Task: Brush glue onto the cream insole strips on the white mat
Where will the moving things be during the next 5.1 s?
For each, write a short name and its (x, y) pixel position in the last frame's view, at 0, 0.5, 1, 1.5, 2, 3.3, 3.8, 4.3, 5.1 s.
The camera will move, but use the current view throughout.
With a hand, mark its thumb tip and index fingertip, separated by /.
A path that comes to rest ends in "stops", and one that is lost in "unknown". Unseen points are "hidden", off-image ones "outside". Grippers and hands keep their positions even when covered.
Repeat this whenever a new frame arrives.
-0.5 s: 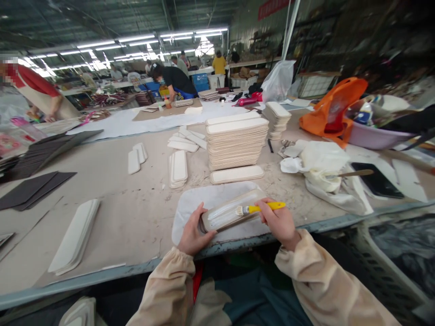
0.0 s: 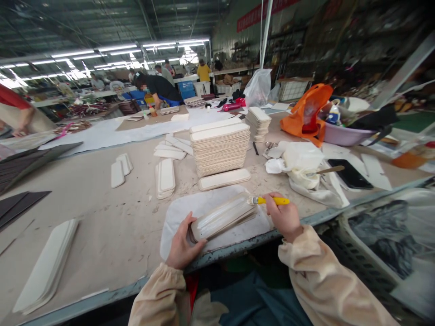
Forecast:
yellow glue brush: (268, 200) (263, 198) (249, 205) (256, 208) (246, 213) hidden hidden (265, 197) (276, 191)
cream insole strip: (46, 264) (46, 264) (46, 264) (46, 264) (46, 264) (46, 264) (48, 256) (35, 265) (229, 210)
left hand: (202, 239)/(191, 214) (202, 239)/(192, 215) (202, 238)/(191, 214) (203, 238)/(193, 214) (203, 241)/(192, 214) (187, 238)/(175, 219) (47, 278)/(36, 289) (21, 289)/(9, 296) (205, 219)/(202, 222)
right hand: (267, 196)/(266, 201) (262, 193)/(259, 199) (248, 201)/(245, 206) (258, 202)/(255, 213) (248, 207)/(243, 211) unknown

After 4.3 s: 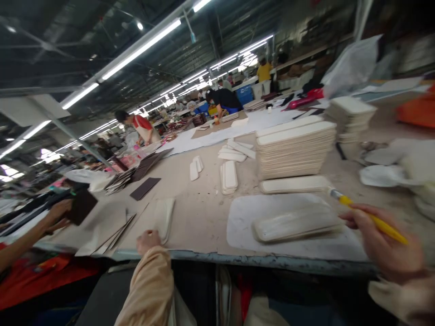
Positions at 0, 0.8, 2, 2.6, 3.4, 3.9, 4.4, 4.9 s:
yellow glue brush: (360, 212) (385, 207) (351, 211) (345, 206) (342, 211) (344, 211) (346, 220) (343, 238)
cream insole strip: (160, 218) (302, 216) (291, 220) (288, 221) (286, 221) (289, 220) (299, 226) (301, 234)
beige backing panel: (296, 223) hidden hidden hidden hidden (289, 224) (297, 228) (299, 236)
left hand: (157, 229)/(153, 230) (274, 218)/(269, 220) (254, 217)/(253, 215) (262, 228)/(253, 219) (263, 228)/(252, 219) (264, 225)/(256, 220) (274, 202)/(268, 199) (288, 212)/(278, 205)
right hand: (352, 212)/(349, 208) (371, 206)/(374, 209) (334, 212)/(340, 210) (335, 213)/(335, 209) (325, 215)/(331, 212) (329, 214)/(336, 211) (330, 232)/(340, 225) (325, 246)/(344, 245)

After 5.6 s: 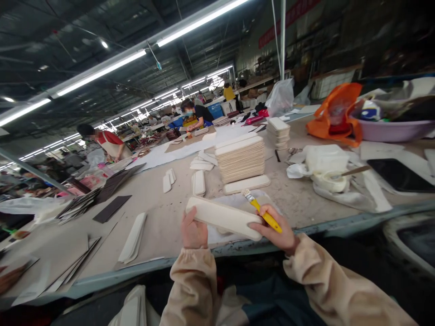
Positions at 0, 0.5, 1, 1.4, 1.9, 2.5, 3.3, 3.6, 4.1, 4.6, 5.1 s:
yellow glue brush: (263, 213) (268, 208) (284, 177) (272, 168) (276, 166) (247, 206) (244, 205) (266, 196) (248, 201) (239, 213) (270, 197)
cream insole strip: (224, 217) (226, 215) (246, 190) (244, 182) stops
beige backing panel: (224, 220) (226, 217) (246, 192) (244, 183) stops
left hand: (196, 207)/(193, 202) (199, 212)/(195, 209) (226, 196)/(223, 200) (226, 186)/(225, 187) (220, 191)/(220, 191) (227, 232)/(218, 213) stops
right hand: (253, 225)/(262, 216) (258, 215)/(268, 212) (271, 176)/(281, 178) (263, 170)/(269, 169) (267, 170)/(273, 169) (247, 203)/(247, 207) (242, 203)/(242, 207) (264, 194)/(263, 197) (247, 197)/(249, 203) (237, 209)/(239, 215) (268, 194)/(268, 198)

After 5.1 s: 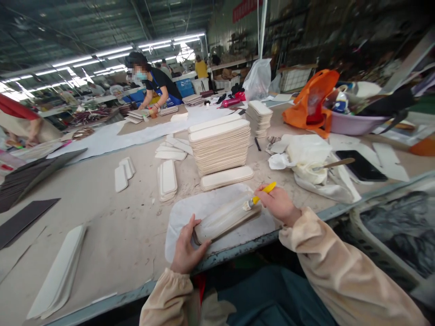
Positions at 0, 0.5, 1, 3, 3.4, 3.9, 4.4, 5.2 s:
yellow glue brush: (260, 196) (246, 205) (261, 194) hidden hidden hidden (269, 179) (263, 189)
cream insole strip: (58, 271) (58, 271) (58, 271) (58, 271) (63, 256) (63, 264) (128, 243) (228, 210)
left hand: (206, 240)/(194, 216) (206, 239)/(195, 216) (206, 239)/(195, 216) (208, 249)/(193, 222) (70, 266)/(62, 269) (47, 290)/(38, 301) unknown
right hand: (258, 193)/(257, 197) (245, 200)/(245, 206) (257, 191)/(257, 196) unknown

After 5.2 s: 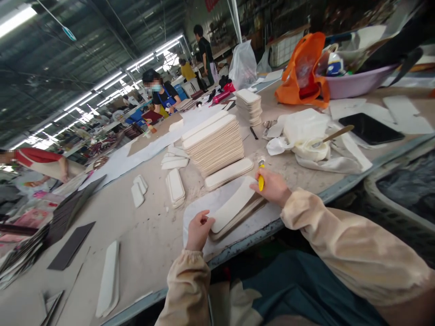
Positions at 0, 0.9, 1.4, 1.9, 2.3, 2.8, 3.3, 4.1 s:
yellow glue brush: (261, 178) (258, 182) (257, 183) (252, 184) (234, 219) (261, 185) (266, 177) (278, 172)
cream insole strip: (233, 205) (231, 210) (229, 211) (228, 215) (229, 211) (232, 212) (228, 203) (240, 200)
beige backing panel: (239, 216) (239, 216) hidden hidden hidden (232, 215) (228, 205) (238, 202)
left hand: (213, 218)/(210, 213) (209, 227)/(205, 222) (212, 231)/(207, 225) (212, 230)/(207, 226) (214, 228)/(207, 227) (213, 229)/(209, 230) (196, 211)/(194, 209) (205, 212)/(196, 199)
right hand: (253, 185)/(256, 180) (253, 190)/(254, 185) (252, 191)/(253, 186) (248, 197)/(247, 194) (237, 244)/(234, 229) (253, 194)/(256, 189) (254, 188)/(262, 181) (265, 179)/(274, 175)

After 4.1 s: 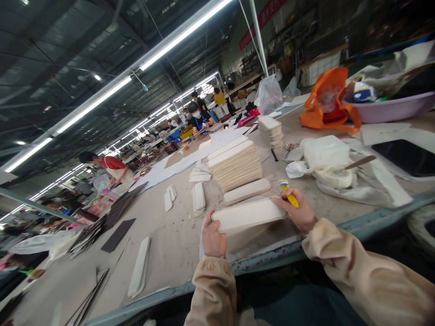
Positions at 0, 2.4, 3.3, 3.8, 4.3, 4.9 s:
yellow glue brush: (290, 195) (282, 190) (273, 175) (275, 183) (270, 212) (235, 226)
cream insole strip: (248, 215) (245, 211) (244, 190) stops
beige backing panel: (248, 217) (246, 213) (244, 192) stops
left hand: (219, 222)/(214, 209) (226, 224)/(225, 219) unknown
right hand: (275, 200)/(287, 197) (269, 192)/(280, 192) (263, 178)/(269, 178) (265, 187)/(271, 186) (266, 209)/(263, 211) (230, 220)/(236, 229)

